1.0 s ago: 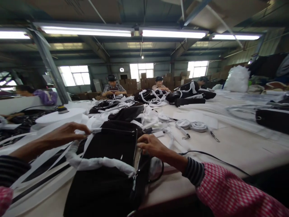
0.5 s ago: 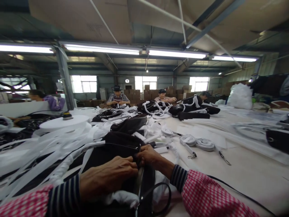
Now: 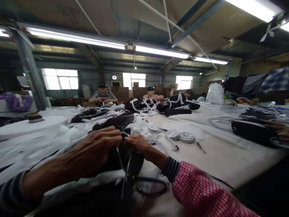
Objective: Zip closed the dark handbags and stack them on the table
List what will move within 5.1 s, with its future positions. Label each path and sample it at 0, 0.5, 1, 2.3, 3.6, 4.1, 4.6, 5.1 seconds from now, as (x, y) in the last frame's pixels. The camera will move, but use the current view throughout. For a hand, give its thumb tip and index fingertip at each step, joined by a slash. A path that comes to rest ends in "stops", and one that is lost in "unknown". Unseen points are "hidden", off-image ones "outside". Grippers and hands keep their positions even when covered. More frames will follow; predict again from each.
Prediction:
black handbag with white-wrapped handles: (106, 178) (115, 184) (108, 191) (110, 176) (111, 187) (111, 187) (111, 192) (114, 194)
left hand: (107, 150)/(115, 154) (126, 170)/(126, 170) (124, 176)/(123, 184) (121, 151)/(123, 154) (129, 159)/(131, 162) (126, 155)/(122, 163) (119, 155)/(122, 158) (119, 156)/(122, 158)
right hand: (123, 138)/(127, 146) (135, 169)/(144, 166) (135, 167)/(135, 169) (126, 158)/(130, 162) (127, 154)/(128, 153) (127, 155)/(126, 153) (127, 157)/(126, 154) (130, 154)/(128, 153)

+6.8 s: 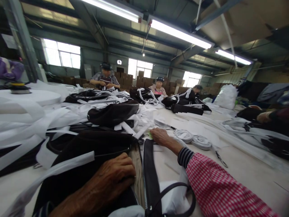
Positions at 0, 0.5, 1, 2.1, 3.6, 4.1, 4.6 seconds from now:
black handbag with white-wrapped handles: (99, 178) (100, 181) (101, 186) (99, 184) hidden (105, 168) (102, 171)
left hand: (132, 175)/(130, 184) (132, 174)/(130, 184) (131, 173)/(128, 183) (111, 183)/(129, 176) unknown
right hand: (153, 135)/(152, 136) (152, 135)/(151, 136) (156, 133)/(154, 135) (128, 157)/(129, 153) (181, 148)/(178, 147) (172, 133)/(169, 133) (167, 133)/(167, 135)

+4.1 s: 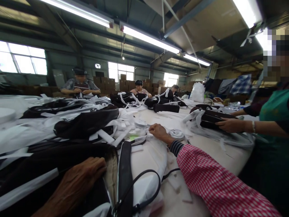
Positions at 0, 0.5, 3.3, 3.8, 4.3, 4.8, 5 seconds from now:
black handbag with white-wrapped handles: (75, 184) (71, 189) hidden hidden (73, 195) outside outside
coiled white-wrapped strap with clasp: (162, 132) (162, 132) (162, 132) (162, 132) (172, 135) (139, 153) (146, 155)
right hand: (151, 132)/(149, 132) (147, 133)/(148, 135) (173, 149)/(167, 146) (173, 146)/(170, 149) (169, 135)/(170, 134) (111, 159)/(112, 161) (106, 168)/(107, 168)

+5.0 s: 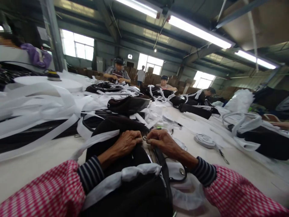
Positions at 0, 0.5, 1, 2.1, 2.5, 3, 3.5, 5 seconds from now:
black handbag with white-wrapped handles: (129, 169) (128, 174) (128, 175) (129, 174) (129, 176) (129, 175) (129, 174) (128, 172)
right hand: (148, 141)/(148, 142) (154, 135)/(156, 136) (154, 137)/(154, 136) (151, 148)/(154, 147) (152, 139)/(158, 143) (149, 135)/(154, 140) (146, 134)/(155, 142) (149, 138)/(149, 139)

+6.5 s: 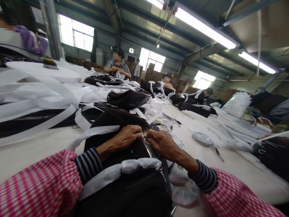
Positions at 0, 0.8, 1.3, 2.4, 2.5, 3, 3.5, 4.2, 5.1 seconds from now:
black handbag with white-wrapped handles: (126, 166) (126, 163) (127, 161) (126, 159) (126, 159) (126, 161) (126, 160) (127, 160) (127, 154)
left hand: (143, 134)/(140, 139) (140, 142)/(143, 140) (146, 129)/(139, 125) (151, 131)/(148, 135) (150, 130)/(148, 134) (148, 129)/(146, 134) (147, 129)/(143, 134) stops
right hand: (149, 139)/(148, 140) (149, 144)/(146, 143) (145, 136)/(144, 136) (161, 126)/(163, 130) (153, 122)/(155, 127) (148, 123)/(151, 129) (144, 124)/(147, 131) stops

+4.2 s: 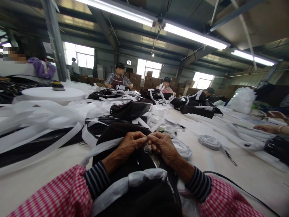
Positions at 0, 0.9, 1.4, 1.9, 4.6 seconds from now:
black handbag with white-wrapped handles: (133, 174) (133, 167) (132, 169) (131, 172) hidden
dark handbag with glossy leather trim: (131, 110) (131, 110) (131, 110) (131, 110) (133, 104)
left hand: (150, 139)/(148, 143) (150, 137)/(147, 142) (151, 140)/(149, 144) (137, 156)/(138, 160) (133, 97)/(131, 97)
right hand: (148, 135)/(149, 140) (147, 135)/(150, 142) (152, 137)/(154, 140) (175, 158)/(172, 146) (141, 158)/(139, 150)

